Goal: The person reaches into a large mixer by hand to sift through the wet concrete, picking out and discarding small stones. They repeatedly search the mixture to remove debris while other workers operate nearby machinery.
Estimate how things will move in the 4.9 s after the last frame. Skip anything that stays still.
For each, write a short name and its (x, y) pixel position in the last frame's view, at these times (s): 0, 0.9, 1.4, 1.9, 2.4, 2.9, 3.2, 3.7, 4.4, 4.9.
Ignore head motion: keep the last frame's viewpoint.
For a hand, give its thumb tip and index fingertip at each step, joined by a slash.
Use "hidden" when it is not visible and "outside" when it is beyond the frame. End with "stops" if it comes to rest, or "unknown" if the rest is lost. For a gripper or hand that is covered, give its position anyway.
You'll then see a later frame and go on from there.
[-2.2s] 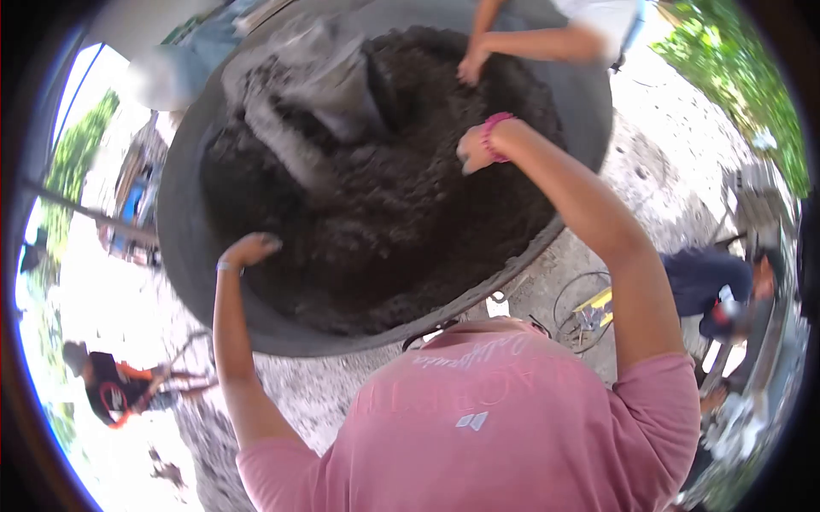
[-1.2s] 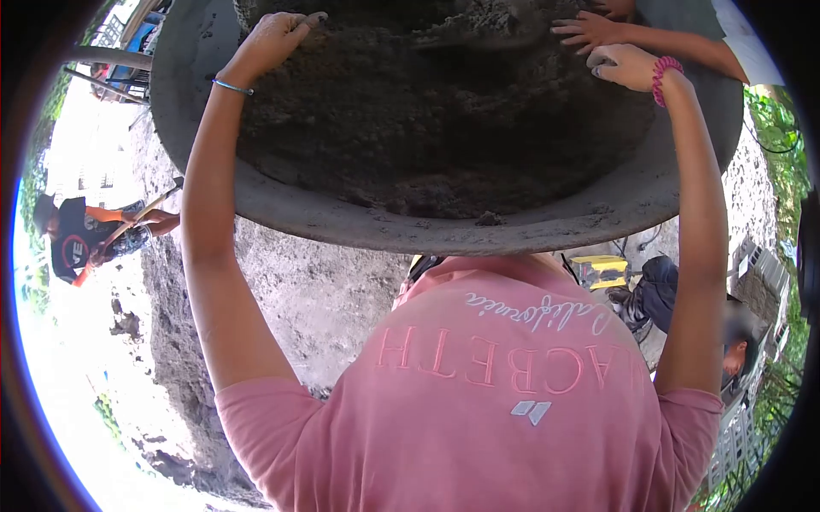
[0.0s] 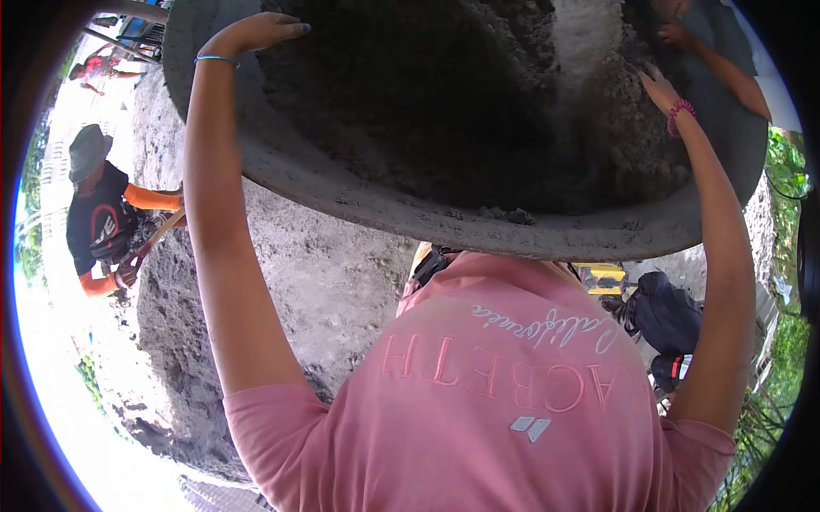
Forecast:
small cement-coated stone: hidden hidden hidden hidden hidden hidden hidden hidden (444, 106) (581, 103)
left hand: (305, 29)/(298, 23) (307, 21)/(295, 10) (307, 20)/(300, 9) (305, 17)/(302, 7) (313, 16)/(307, 12) (312, 10)/(309, 7) (313, 13)/(306, 8) (294, 15)/(288, 13) outside outside
right hand: (636, 70)/(647, 64) (425, 164)/(401, 148) (462, 159)/(446, 150) (582, 189)/(578, 184) (525, 163)/(537, 162) (507, 156)/(490, 143) (508, 171)/(489, 165) (524, 173)/(525, 166) (450, 127)/(450, 110) (579, 107)/(578, 101)

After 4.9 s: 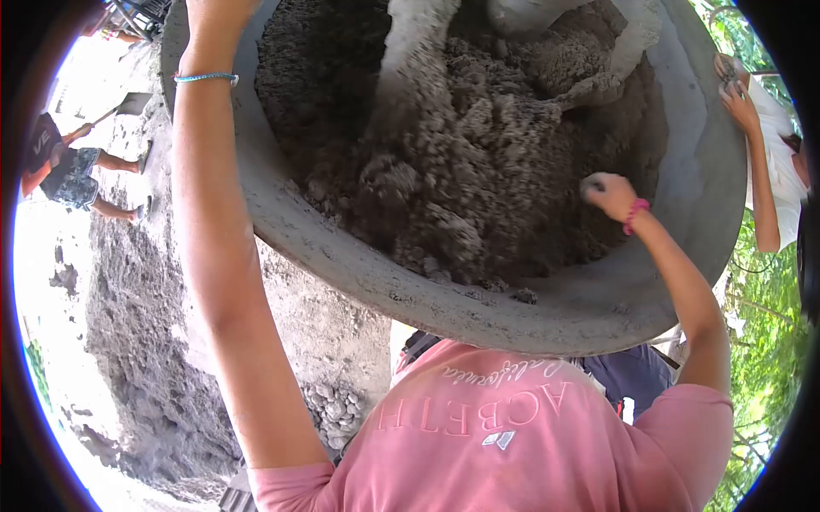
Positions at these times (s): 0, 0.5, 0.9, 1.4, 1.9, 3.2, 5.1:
small cement-coated stone: (591, 188) (580, 301) (601, 221) (632, 191) (647, 190) (644, 218) hidden
left hand: outside outside outside (407, 174)/(385, 154) (408, 191)/(398, 178) (617, 202)/(629, 190) outside
right hand: (589, 194)/(586, 185) (591, 278)/(581, 269) (608, 224)/(602, 214) (638, 188)/(635, 184) (647, 198)/(646, 196) (656, 257)/(675, 192) (507, 218)/(487, 216)

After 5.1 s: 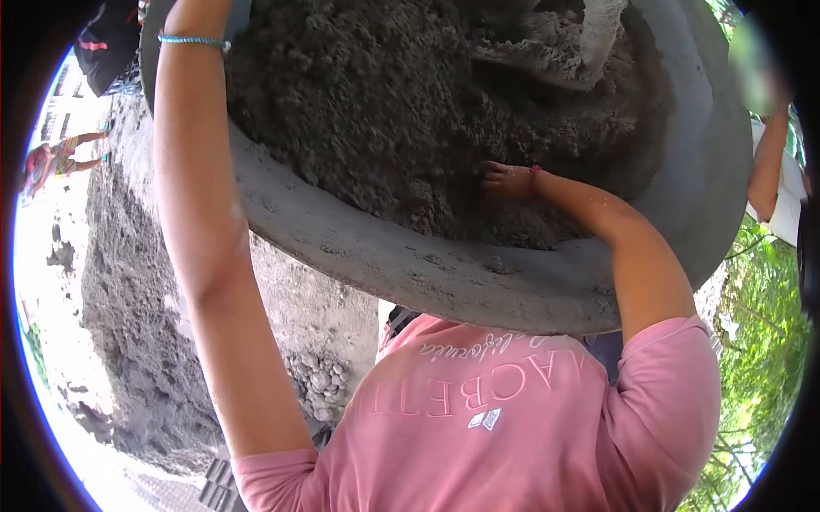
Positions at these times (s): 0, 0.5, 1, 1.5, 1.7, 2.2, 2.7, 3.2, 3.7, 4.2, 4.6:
small cement-coated stone: hidden hidden hidden hidden hidden (506, 60) (488, 73) (519, 223) (540, 166) (556, 146) (547, 242)
small cement-coated stone: hidden hidden (637, 210) (606, 198) (647, 174) (670, 178) (667, 178) (668, 178) (663, 149) (661, 140) (664, 133)
left hand: outside outside outside (431, 40)/(426, 31) (464, 31)/(472, 28) (496, 66)/(510, 54) (487, 82)/(492, 66) (514, 221)/(519, 219) (529, 216)/(523, 205) (552, 195)/(543, 184) (551, 238)/(544, 222)
right hand: (512, 197)/(493, 194) (564, 216)/(555, 211) (636, 219)/(629, 207) (612, 211)/(606, 191) (650, 181)/(650, 168) (670, 183)/(671, 173) (669, 182)/(672, 166) (669, 183)/(668, 182) (665, 161)/(664, 153) (664, 149)/(661, 143) (666, 147)/(659, 136)

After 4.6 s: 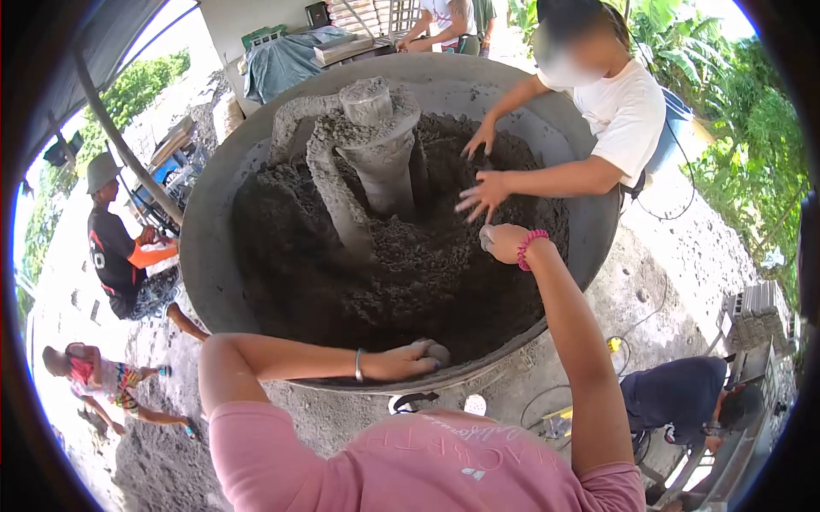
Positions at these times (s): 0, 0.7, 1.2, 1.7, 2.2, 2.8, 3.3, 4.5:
small cement-coated stone: (436, 353) (384, 315) (550, 363) (554, 425) (758, 277) hidden hidden hidden
small cement-coated stone: (487, 238) (453, 323) (540, 374) (560, 416) (756, 270) hidden hidden hidden
left hand: (430, 349)/(432, 344) (384, 326)/(384, 316) (525, 377)/(553, 352) (452, 356)/(461, 337) (302, 271)/(303, 258) (266, 266)/(271, 246) (230, 237)/(230, 230) (252, 255)/(258, 244)
right hand: (491, 245)/(489, 242) (463, 318)/(450, 311) (539, 346)/(541, 318) (571, 427)/(570, 413) (771, 297)/(761, 272) (330, 310)/(325, 309) (350, 334)/(338, 334) (320, 314)/(315, 315)

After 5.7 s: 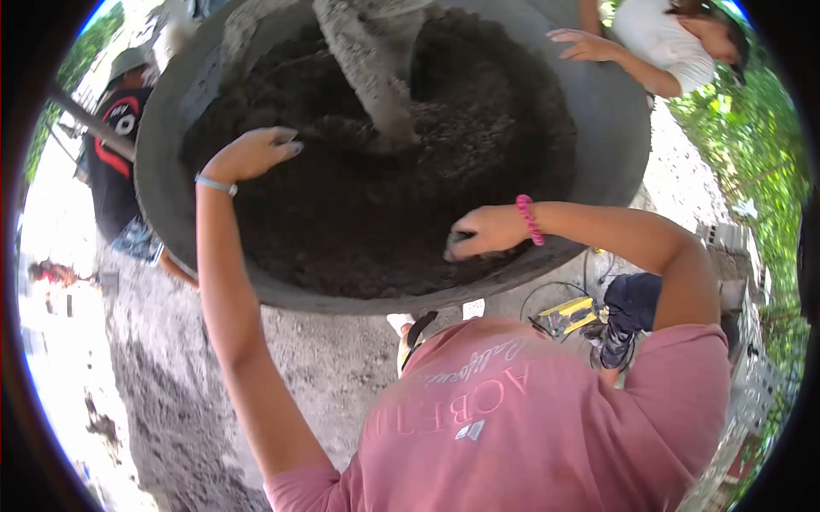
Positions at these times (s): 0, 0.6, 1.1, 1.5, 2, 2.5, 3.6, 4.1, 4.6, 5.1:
rounded gray stone: (457, 244) (477, 205) (722, 169) hidden hidden hidden hidden hidden hidden hidden
left hand: (293, 148)/(290, 132) (284, 143)/(282, 127) (287, 141)/(293, 118) (290, 144)/(282, 136) (288, 162)/(290, 140) (311, 182)/(308, 153) unknown
right hand: (448, 249)/(459, 249) (475, 204)/(477, 197) (706, 169)/(728, 134) unknown

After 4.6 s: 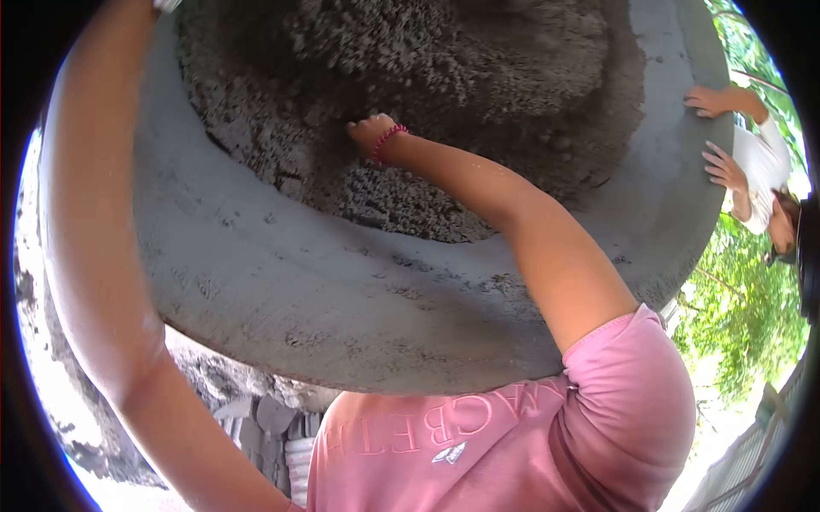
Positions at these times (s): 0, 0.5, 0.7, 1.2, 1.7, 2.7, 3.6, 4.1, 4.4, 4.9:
rough gray concrete lump: hidden hidden hidden (560, 169) (541, 293) (527, 273) hidden hidden hidden (639, 190)
right hand: (371, 158)/(368, 138) (571, 175)/(571, 167) (564, 151)/(567, 140) (561, 179)/(559, 160) (557, 292)/(536, 258) (535, 269)/(521, 246) (653, 245)/(669, 196) unknown

